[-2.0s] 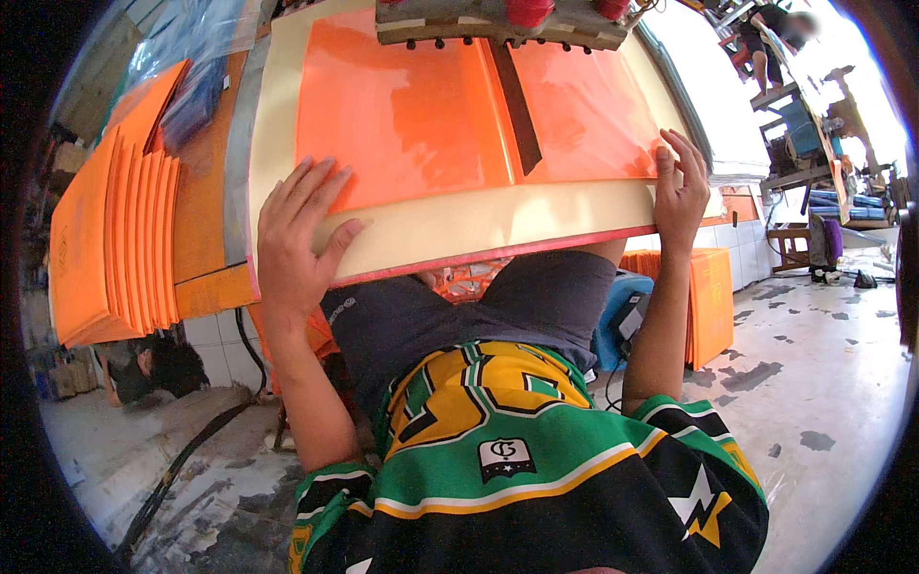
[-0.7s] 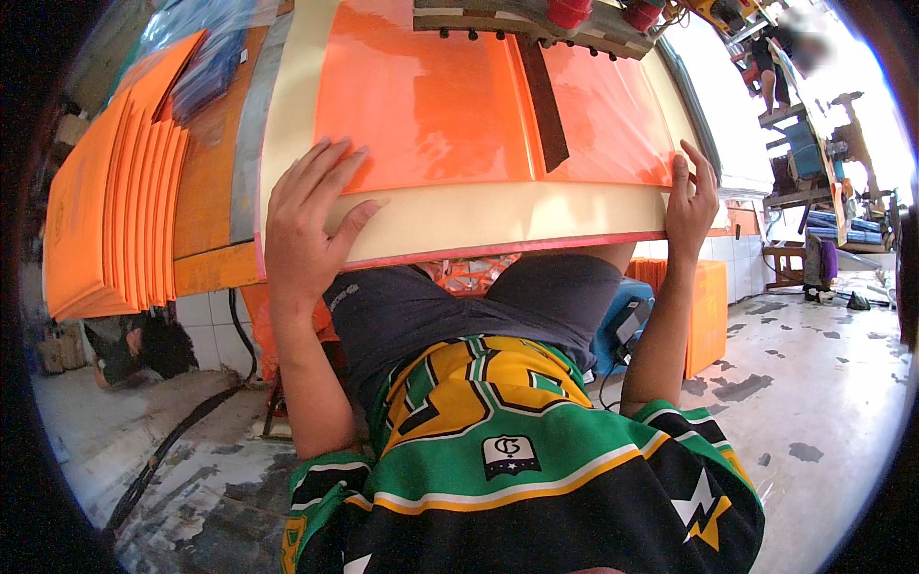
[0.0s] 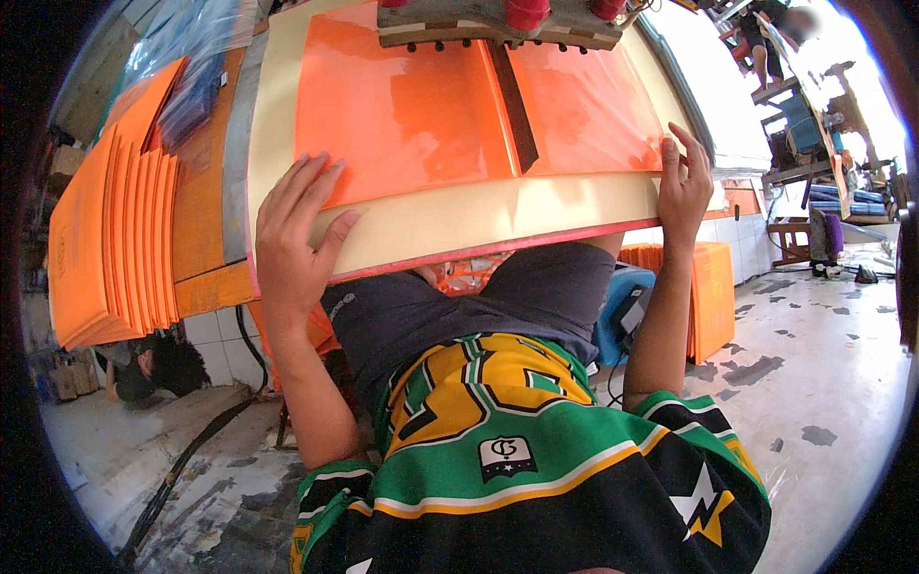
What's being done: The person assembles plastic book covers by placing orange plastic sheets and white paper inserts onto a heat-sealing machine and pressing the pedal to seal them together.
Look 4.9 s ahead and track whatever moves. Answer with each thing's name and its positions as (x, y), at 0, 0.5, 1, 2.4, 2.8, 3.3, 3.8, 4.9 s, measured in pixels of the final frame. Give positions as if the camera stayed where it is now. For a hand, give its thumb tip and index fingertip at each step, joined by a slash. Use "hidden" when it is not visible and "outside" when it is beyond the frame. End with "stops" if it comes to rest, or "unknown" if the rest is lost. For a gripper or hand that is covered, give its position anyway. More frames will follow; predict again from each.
translucent white insert sheets: hidden hidden (713, 67) (710, 62) (708, 67) (715, 84) (705, 167) (656, 170)
right hand: (669, 139)/(675, 129) (676, 141)/(680, 131) (712, 139)/(718, 125) (712, 146)/(717, 136) (722, 135)/(720, 137) (746, 154)/(738, 166) (660, 193)/(642, 194) (714, 186)/(721, 171)

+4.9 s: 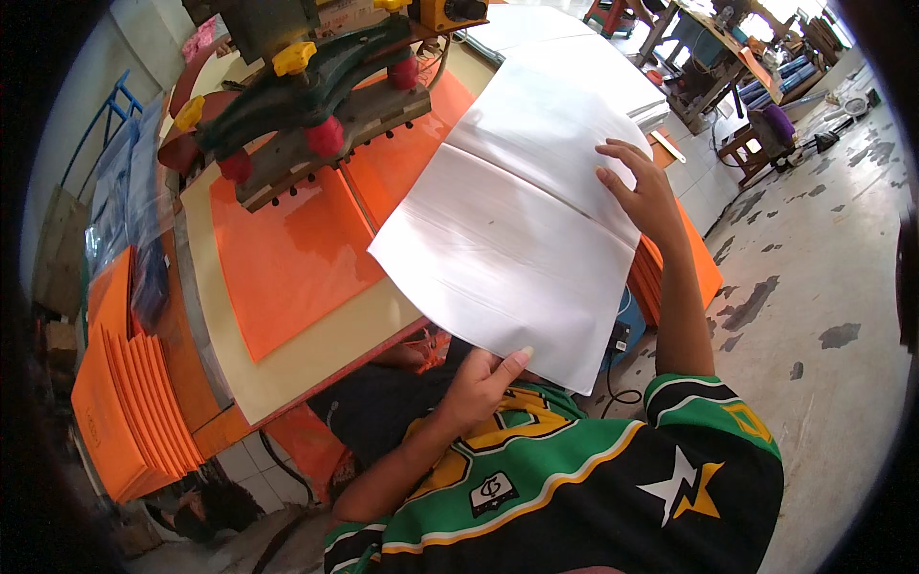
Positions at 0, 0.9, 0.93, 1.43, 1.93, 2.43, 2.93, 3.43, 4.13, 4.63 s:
translucent white insert sheets: (524, 194) (541, 186) (543, 185) (707, 134) (711, 131) (569, 187) (430, 263) (421, 280) (565, 304) (591, 280)
left hand: (528, 351)/(538, 345) (606, 339)/(606, 313) (613, 331)/(614, 294) (554, 278)/(558, 253) (538, 293)/(516, 233) (423, 337)/(425, 320) (269, 374)/(275, 353) (263, 381)/(265, 358) (439, 351)/(415, 298) (469, 320)/(456, 272)
right hand: (603, 168)/(606, 148) (557, 298)/(555, 170) (554, 290)/(557, 166) (833, 86)/(815, 67) unknown

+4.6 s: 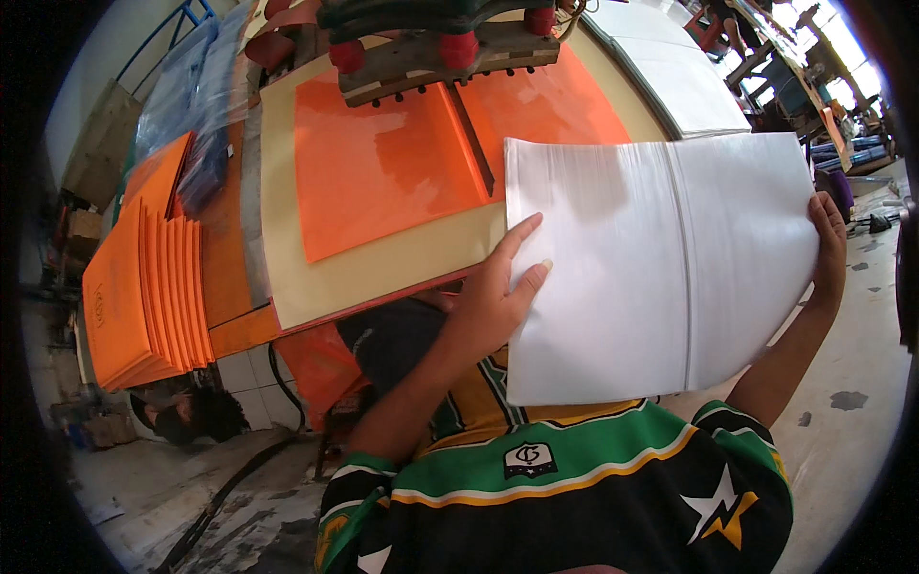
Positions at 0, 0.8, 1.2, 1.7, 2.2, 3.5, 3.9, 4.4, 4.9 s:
translucent white insert sheets: (663, 265) (503, 217) (461, 152) (461, 141) (471, 150) (471, 155) (471, 156) (469, 158) (460, 162)
left hand: (546, 271)/(540, 224) (357, 242)/(352, 206) (317, 164)/(319, 139) (320, 146)/(321, 129) (316, 150)/(321, 135) stops
right hand: (814, 199)/(808, 208) (658, 98)/(651, 112) (588, 57)/(594, 69) (578, 44)/(576, 48) (585, 49)/(581, 50) (589, 53)/(589, 54) (590, 52)/(589, 54) (589, 53)/(588, 55) (580, 53)/(587, 62)

